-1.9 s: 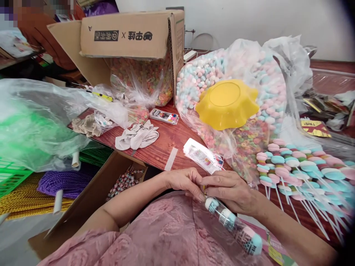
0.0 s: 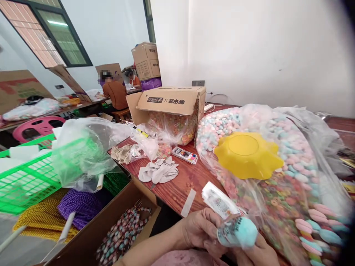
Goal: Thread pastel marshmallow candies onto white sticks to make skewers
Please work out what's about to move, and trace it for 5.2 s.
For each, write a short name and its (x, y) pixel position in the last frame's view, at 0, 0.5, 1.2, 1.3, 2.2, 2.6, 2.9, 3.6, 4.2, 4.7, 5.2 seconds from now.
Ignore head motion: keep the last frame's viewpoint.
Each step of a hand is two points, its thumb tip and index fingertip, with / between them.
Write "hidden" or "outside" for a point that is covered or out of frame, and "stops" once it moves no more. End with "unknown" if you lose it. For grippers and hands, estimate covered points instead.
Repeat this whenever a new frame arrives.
wrapped marshmallow skewer: (236, 231) (224, 208) (222, 264) (219, 256) (221, 220) (231, 206) (224, 210) hidden hidden hidden hidden
pastel marshmallow skewer: hidden hidden hidden hidden hidden hidden hidden hidden hidden outside (297, 233)
left hand: (216, 238)/(222, 236) (212, 222)/(212, 227) (216, 248)/(210, 243) (208, 237)/(204, 234) (233, 196)/(238, 192) (229, 209)/(232, 203) (227, 215)/(231, 208) (222, 226)/(232, 229) (227, 214)/(229, 218) (227, 211)/(225, 217) (230, 208)/(226, 213)
right hand: (231, 240)/(223, 235) (224, 221)/(217, 222) (219, 237)/(222, 253) (219, 235)/(227, 252) (240, 206)/(235, 214) (236, 200)/(232, 210) (227, 202)/(229, 214) (261, 236)/(252, 229) outside outside outside

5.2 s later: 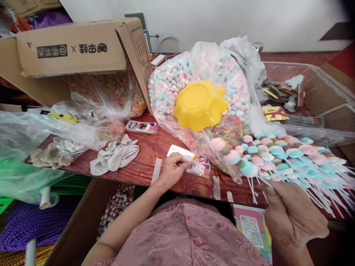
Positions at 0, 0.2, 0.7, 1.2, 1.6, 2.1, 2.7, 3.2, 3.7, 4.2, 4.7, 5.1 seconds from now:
pastel marshmallow skewer: (236, 160) (228, 164) (218, 175) (214, 178) (210, 180) (199, 180) (192, 176) (193, 179) (189, 178) (188, 180) (176, 190) (176, 187)
clear printed candy wrapper: (196, 167) (196, 168) (193, 169) (192, 170) (194, 174) (188, 178) (190, 176) (192, 179) (188, 179) (188, 181) (175, 191) (175, 189)
left hand: (190, 162)/(188, 167) (188, 168)/(189, 170) (187, 167)/(186, 170) (187, 171)/(188, 173) (191, 176)/(191, 176) (189, 178)/(190, 174) (190, 179)/(188, 174) (193, 182)/(190, 177) (200, 172)/(195, 179) (194, 166)/(192, 176) (194, 179)/(188, 184) (195, 177)/(194, 181)
right hand: (264, 189)/(262, 184) (255, 186)/(251, 182) (253, 192)/(247, 190) unknown

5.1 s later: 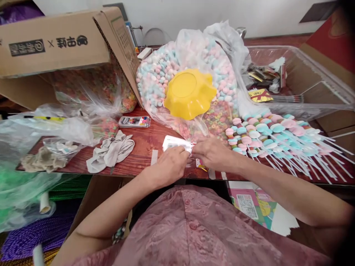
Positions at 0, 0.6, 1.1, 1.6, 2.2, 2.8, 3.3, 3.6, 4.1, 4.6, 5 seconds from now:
pastel marshmallow skewer: (173, 171) (173, 169) (180, 167) (182, 169) (181, 166) (190, 175) (191, 162) (188, 163) (188, 160) (171, 187) (172, 190)
clear printed candy wrapper: (172, 173) (173, 171) (179, 169) (182, 170) (180, 167) hidden hidden hidden hidden (170, 188) (170, 190)
gold twist tie: (202, 168) (207, 159) (210, 153) (184, 152) (180, 151) (193, 167) (191, 156) (188, 149) (189, 151) (189, 174) hidden
left hand: (189, 160)/(189, 164) (183, 155)/(181, 162) (187, 155)/(187, 160) (191, 156)/(190, 163) (186, 153)/(184, 164) (193, 170)/(189, 178) (189, 163)/(190, 169) (191, 153)/(189, 162) (190, 158)/(186, 166) (188, 184)/(188, 185) (188, 191)/(187, 192)
right hand: (194, 153)/(197, 160) (209, 173)/(202, 173) (216, 156)/(212, 156) (194, 156)/(184, 153) (192, 159)/(190, 158) (201, 164)/(199, 170) (204, 156)/(200, 156) (193, 161)/(194, 163) (190, 161)/(191, 162) (199, 181)/(186, 185) (193, 187)/(189, 188)

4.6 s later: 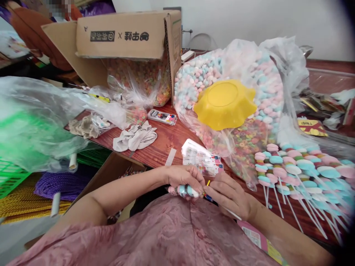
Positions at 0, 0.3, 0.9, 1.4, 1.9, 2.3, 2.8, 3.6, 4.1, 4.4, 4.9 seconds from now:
pastel marshmallow skewer: (186, 191) (187, 193) (211, 164) (190, 187) hidden hidden hidden hidden hidden hidden hidden
pastel marshmallow skewer: hidden hidden hidden hidden hidden hidden hidden (250, 173) (240, 170) stops
clear printed candy wrapper: hidden hidden hidden hidden hidden hidden (211, 164) (207, 164) stops
left hand: (205, 194)/(204, 195) (204, 202)/(201, 202) (210, 188)/(208, 187) (194, 186)/(196, 153) (143, 174)/(145, 169) (206, 170)/(208, 168) (201, 165)/(205, 166) (197, 159)/(196, 164) (196, 162)/(196, 165) (196, 160)/(193, 165) (199, 162)/(197, 166)
right hand: (217, 196)/(203, 194) (210, 199)/(204, 199) (216, 166)/(215, 170) (191, 160)/(188, 166) (190, 167)/(186, 166) (341, 195)/(323, 181) (317, 184)/(313, 177) (292, 195)/(290, 189) (279, 189)/(276, 183) (280, 186)/(275, 181) (278, 185)/(273, 180)

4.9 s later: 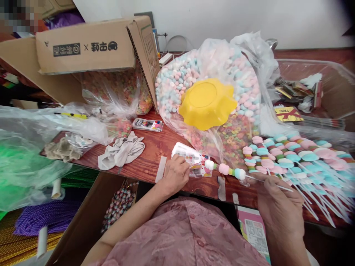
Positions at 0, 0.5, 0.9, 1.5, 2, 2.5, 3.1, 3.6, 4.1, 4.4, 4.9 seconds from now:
pastel marshmallow skewer: (229, 171) (229, 172) (217, 172) (213, 175) (222, 167) (221, 172) (217, 174) (211, 175) (213, 175) stops
clear printed candy wrapper: (196, 169) (196, 171) (196, 172) (194, 175) (197, 174) (195, 173) (194, 175) (194, 176) (195, 176) stops
left hand: (190, 167)/(189, 171) (189, 170)/(191, 170) (191, 172)/(191, 173) (190, 173)/(192, 175) (189, 172)/(190, 175) (190, 172)/(190, 175) (190, 174)/(190, 176) (188, 175)/(188, 179) (191, 175)/(189, 176) (191, 174)/(189, 177) (193, 176)/(190, 179)
right hand: (266, 181)/(261, 176) (264, 181)/(260, 177) (248, 176)/(245, 173) (241, 171)/(236, 169) (254, 171)/(247, 170) (254, 172)/(251, 171) (245, 168)/(242, 173) (233, 169)/(228, 174) unknown

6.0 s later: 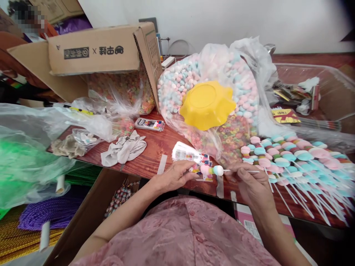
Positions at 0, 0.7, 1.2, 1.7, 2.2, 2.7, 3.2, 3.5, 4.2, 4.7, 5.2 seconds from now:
pastel marshmallow skewer: (209, 171) (202, 177) (194, 176) (196, 174) (194, 175) (190, 184) (195, 176) (193, 172) (200, 186) (180, 197) (194, 184)
clear printed candy wrapper: (200, 174) (198, 179) (192, 176) (194, 174) (193, 175) (190, 184) (195, 177) (193, 173) (200, 187) (178, 197) (194, 184)
left hand: (198, 176)/(198, 171) (203, 194)/(207, 159) (196, 191)/(194, 184) (201, 186)/(197, 178) (205, 184)/(200, 177) (198, 172)/(194, 174) (199, 165)/(198, 168) (196, 165)/(195, 169) (206, 169)/(202, 177) (201, 192)/(191, 199) (190, 183)/(190, 184)
right hand: (238, 169)/(233, 171) (212, 169)/(210, 173) (217, 169)/(212, 170) (213, 165)/(210, 172) (203, 168)/(200, 167) (205, 161)/(204, 167) (202, 167)/(201, 169) (197, 171)/(196, 169) (205, 166)/(201, 169) (205, 189)/(193, 185) (200, 181)/(200, 193)

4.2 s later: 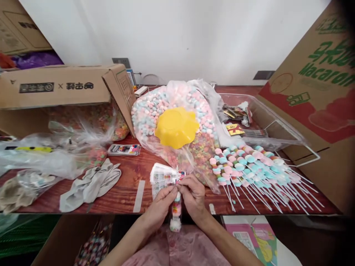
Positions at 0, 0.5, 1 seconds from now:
pastel marshmallow skewer: (176, 208) (157, 227) (172, 207)
clear printed candy wrapper: (176, 209) (155, 228) (172, 207)
left hand: (179, 189)/(179, 198) (177, 215)/(170, 226) (167, 208)/(169, 208)
right hand: (178, 185)/(175, 190) (182, 210)/(170, 209) (177, 202)/(179, 217)

